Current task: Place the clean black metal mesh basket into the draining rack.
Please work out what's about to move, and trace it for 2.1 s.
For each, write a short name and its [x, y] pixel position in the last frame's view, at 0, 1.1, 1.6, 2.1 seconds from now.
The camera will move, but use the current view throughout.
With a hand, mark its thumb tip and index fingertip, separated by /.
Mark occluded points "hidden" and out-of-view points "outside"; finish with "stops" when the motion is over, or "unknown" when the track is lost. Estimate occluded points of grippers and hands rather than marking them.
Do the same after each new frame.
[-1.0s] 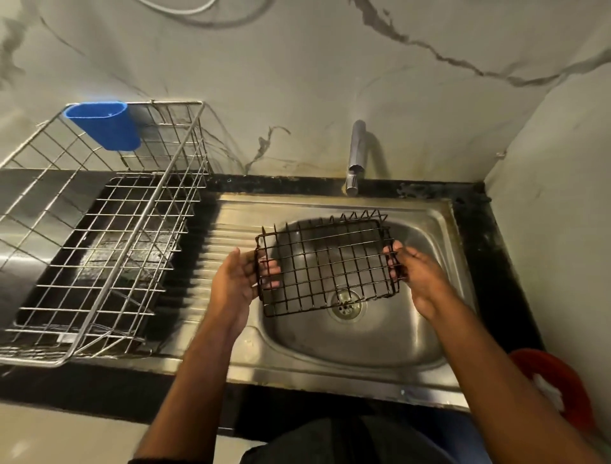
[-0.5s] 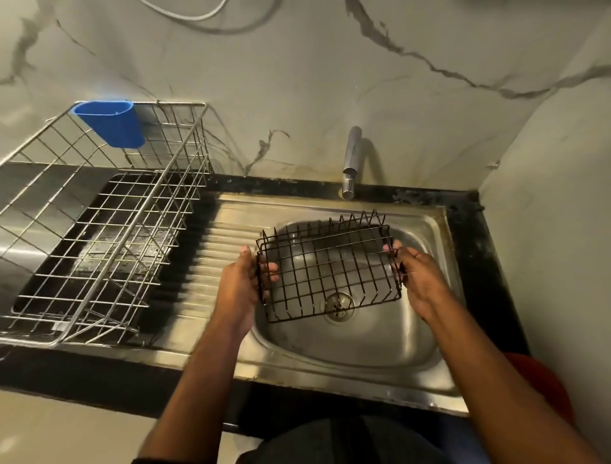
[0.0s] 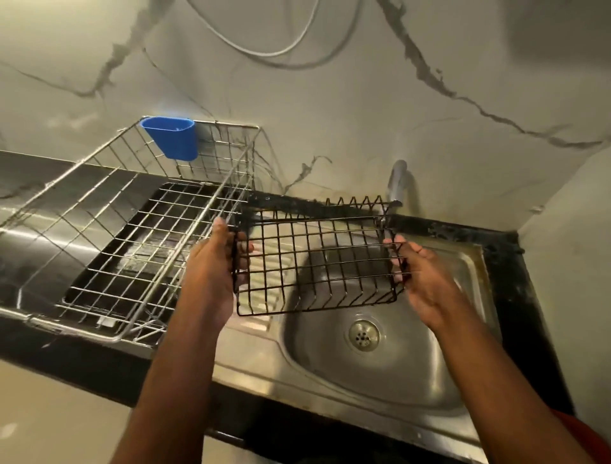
black metal mesh basket: [316, 258] [148, 142] [172, 181] [179, 192]
left hand: [219, 216]/[247, 234] [82, 96]/[104, 134] [135, 137]/[146, 154] [143, 149]/[152, 166]
right hand: [397, 240]/[384, 242] [203, 146]/[195, 143] [212, 181]/[219, 172] [221, 197]/[225, 181]

